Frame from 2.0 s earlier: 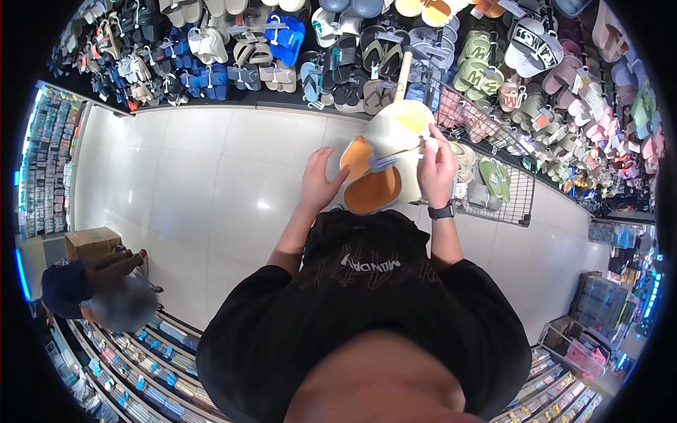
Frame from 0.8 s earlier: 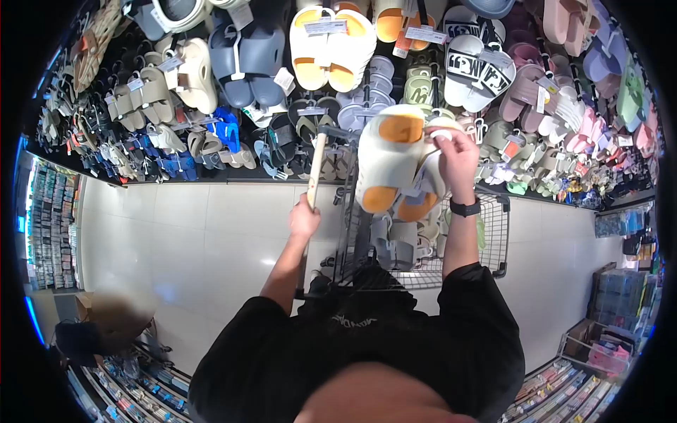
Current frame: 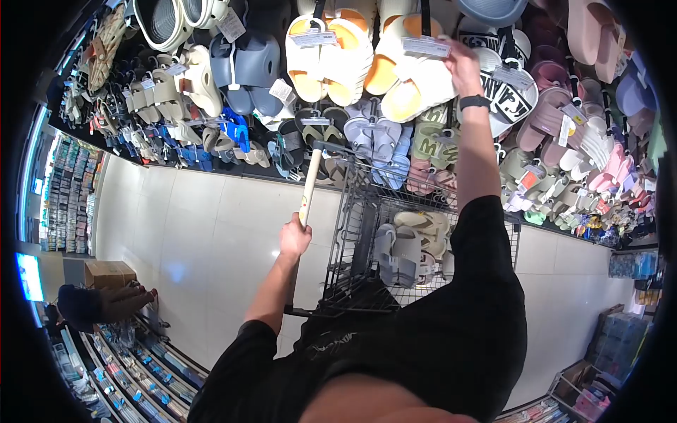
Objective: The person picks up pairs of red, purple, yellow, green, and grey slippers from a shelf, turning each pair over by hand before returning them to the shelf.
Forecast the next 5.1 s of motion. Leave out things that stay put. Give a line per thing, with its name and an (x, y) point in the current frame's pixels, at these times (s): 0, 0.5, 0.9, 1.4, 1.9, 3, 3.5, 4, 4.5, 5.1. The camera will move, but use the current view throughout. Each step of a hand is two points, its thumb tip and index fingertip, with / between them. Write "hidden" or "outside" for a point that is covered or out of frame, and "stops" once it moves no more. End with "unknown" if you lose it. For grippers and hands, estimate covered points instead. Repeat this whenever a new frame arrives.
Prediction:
green slippers: (460, 254) (460, 254) (460, 254) (460, 254) (460, 254) (460, 254) (460, 254) (391, 252) (391, 275) (415, 304)
wire shopping cart: (405, 238) (405, 241) (395, 240) (380, 254) (337, 270) (319, 264) (320, 267) (319, 270) (323, 259) (299, 238)
left hand: (307, 228)/(299, 221) (309, 227)/(301, 220) (304, 229)/(296, 220) (290, 226)/(284, 215) (258, 233)/(252, 225) (261, 288)/(250, 278) (339, 323)/(329, 317) (334, 322)/(328, 317) (332, 317)/(323, 313) (320, 305)/(319, 295)
right hand: (448, 44)/(442, 39) (442, 16)/(441, 10) (399, 287)/(401, 286) (369, 299)/(375, 300) (321, 311)/(324, 309) (351, 318)/(356, 311) (382, 287)/(385, 281) (379, 260)/(388, 249) (380, 299)/(388, 286) (394, 333)/(417, 321)

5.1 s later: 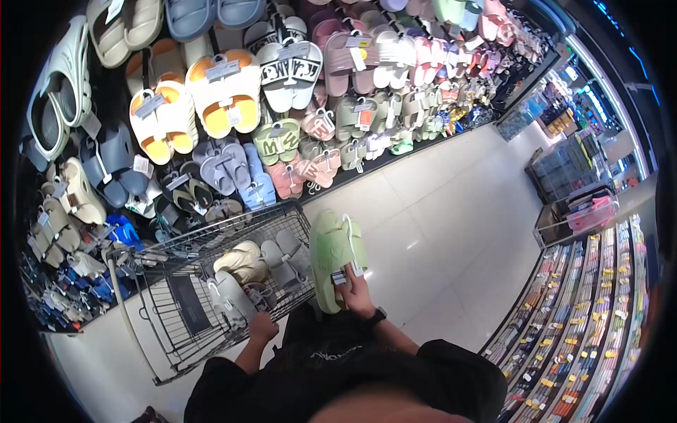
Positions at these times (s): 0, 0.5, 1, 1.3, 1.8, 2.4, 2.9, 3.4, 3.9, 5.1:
green slippers: (338, 257) (399, 237) (477, 225) (502, 203) (531, 142) (527, 138) (516, 124) (513, 102) (499, 77) (495, 67)
left hand: (277, 323)/(269, 317) (415, 286)/(414, 271) (484, 269)/(477, 259) (509, 241)/(507, 224) (545, 167)/(546, 151) (529, 147)/(533, 137) (521, 134)/(522, 127) (518, 110)/(517, 105) (509, 81)/(507, 77) (489, 138)/(487, 142)
right hand: (339, 285)/(345, 261) (393, 270)/(395, 249) (472, 259)/(481, 237) (503, 233)/(509, 216) (546, 178)/(548, 168) (549, 133)/(547, 130) (528, 114)/(527, 113) (521, 91)/(521, 90) (505, 64)/(503, 65) (508, 86)/(508, 85)

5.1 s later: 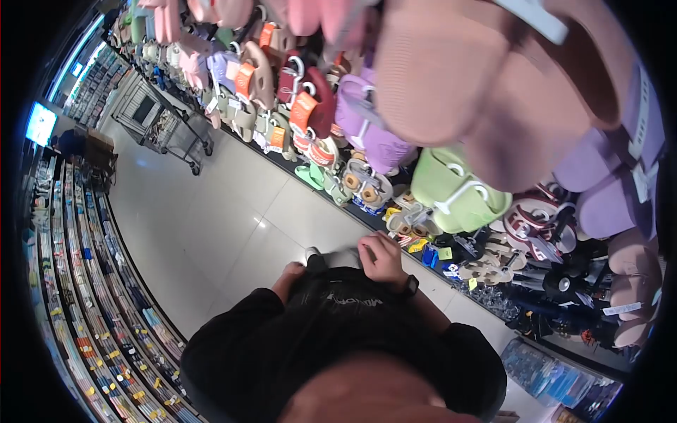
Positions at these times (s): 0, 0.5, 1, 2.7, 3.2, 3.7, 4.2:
left hand: (305, 268)/(303, 267) (246, 260)/(249, 261) (221, 258)/(225, 259) (154, 195)/(158, 197) (125, 195)/(128, 198) (121, 188)/(124, 190) (114, 183)/(116, 184)
right hand: (364, 247)/(366, 244) (363, 285)/(366, 286) (308, 214)/(310, 215) (200, 159)/(203, 161) (155, 133)/(158, 137) (148, 140)/(154, 138) (148, 144)/(152, 145)

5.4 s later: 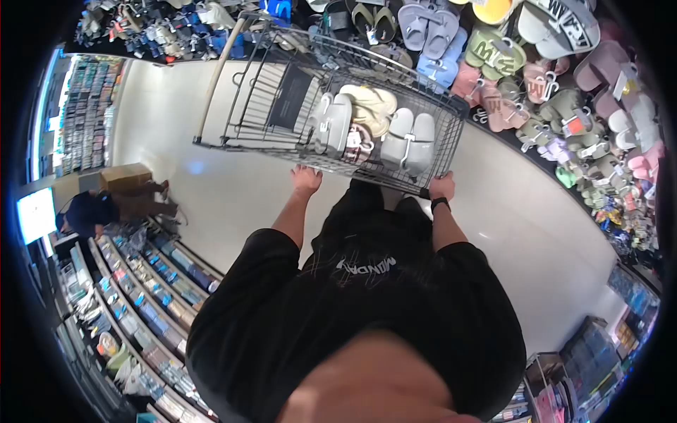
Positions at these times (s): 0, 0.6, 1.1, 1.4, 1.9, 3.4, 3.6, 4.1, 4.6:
light grey slippers: (330, 124) (330, 124) (330, 124) (330, 124) (330, 124) (330, 124) (330, 124) (331, 112) (333, 108)
left hand: (319, 174)/(311, 170) (300, 143)/(297, 142) (303, 143)/(299, 142) (303, 144)/(298, 143) (303, 146)/(297, 145) (303, 145)/(297, 144) (305, 147)/(298, 147) (342, 116)/(336, 114) (347, 106)/(338, 107)
right hand: (437, 177)/(445, 175) (441, 167)/(446, 175) stops

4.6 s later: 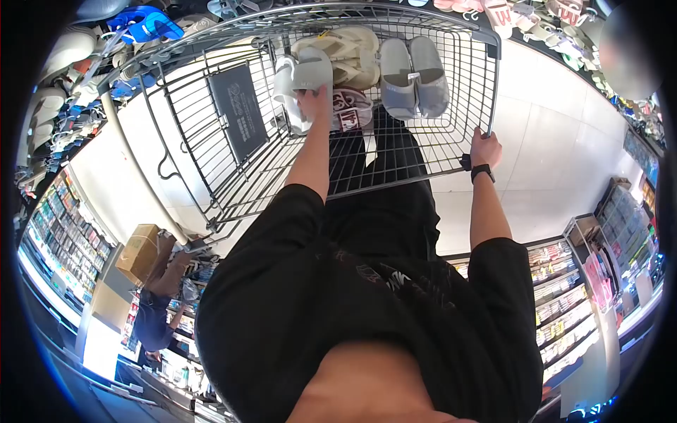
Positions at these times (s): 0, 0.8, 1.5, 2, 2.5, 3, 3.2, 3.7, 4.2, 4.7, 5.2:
light grey slippers: (303, 85) (287, 78) (363, 215) (456, 264) (484, 249) (492, 241) (487, 237) (482, 240) (440, 232) (392, 219) (373, 209)
wire shopping cart: (315, 106) (318, 84) (303, 89) (288, 94) (290, 103) (299, 96) (302, 96) (297, 103) stops
left hand: (325, 85)/(313, 88) (285, 130)/(283, 121) (336, 313)/(331, 308) (451, 346)/(458, 346) (449, 307)/(442, 326) (489, 284)/(510, 281) (491, 280)/(509, 275) (474, 278)/(495, 279) (426, 280)/(446, 279) (398, 271)/(400, 261) (364, 254)/(363, 240)

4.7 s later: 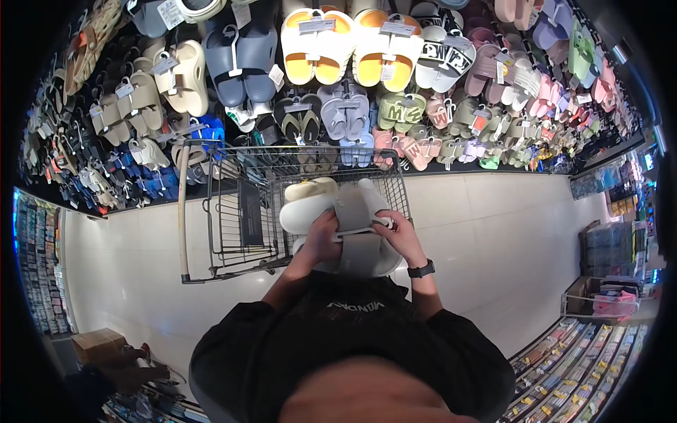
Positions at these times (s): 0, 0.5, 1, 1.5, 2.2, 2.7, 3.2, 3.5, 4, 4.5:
light grey slippers: (344, 229) (329, 231) (318, 226) (340, 238) (354, 241) (318, 225) (229, 248) (196, 264) (185, 306) (152, 322)
wire shopping cart: (291, 211) (291, 211) (291, 211) (290, 202) (289, 204) (290, 210) (281, 213) (274, 217) (249, 227) (205, 233)
left hand: (348, 238)/(346, 222) (328, 246)/(326, 230) (317, 239)/(317, 226) (342, 245)/(342, 226) (357, 244)/(353, 226) (325, 235)/(313, 219) (240, 257)/(228, 246) (203, 274)/(193, 262) (184, 321)/(175, 314) (151, 330)/(145, 325)
right hand: (376, 228)/(379, 215) (371, 219)/(364, 211) (369, 214)/(366, 205) (360, 248)/(359, 241) (362, 251)/(361, 245) (354, 253)/(359, 245) (352, 252)/(358, 245) (332, 252)/(334, 249) (239, 249)/(236, 242) (182, 239)/(178, 222)

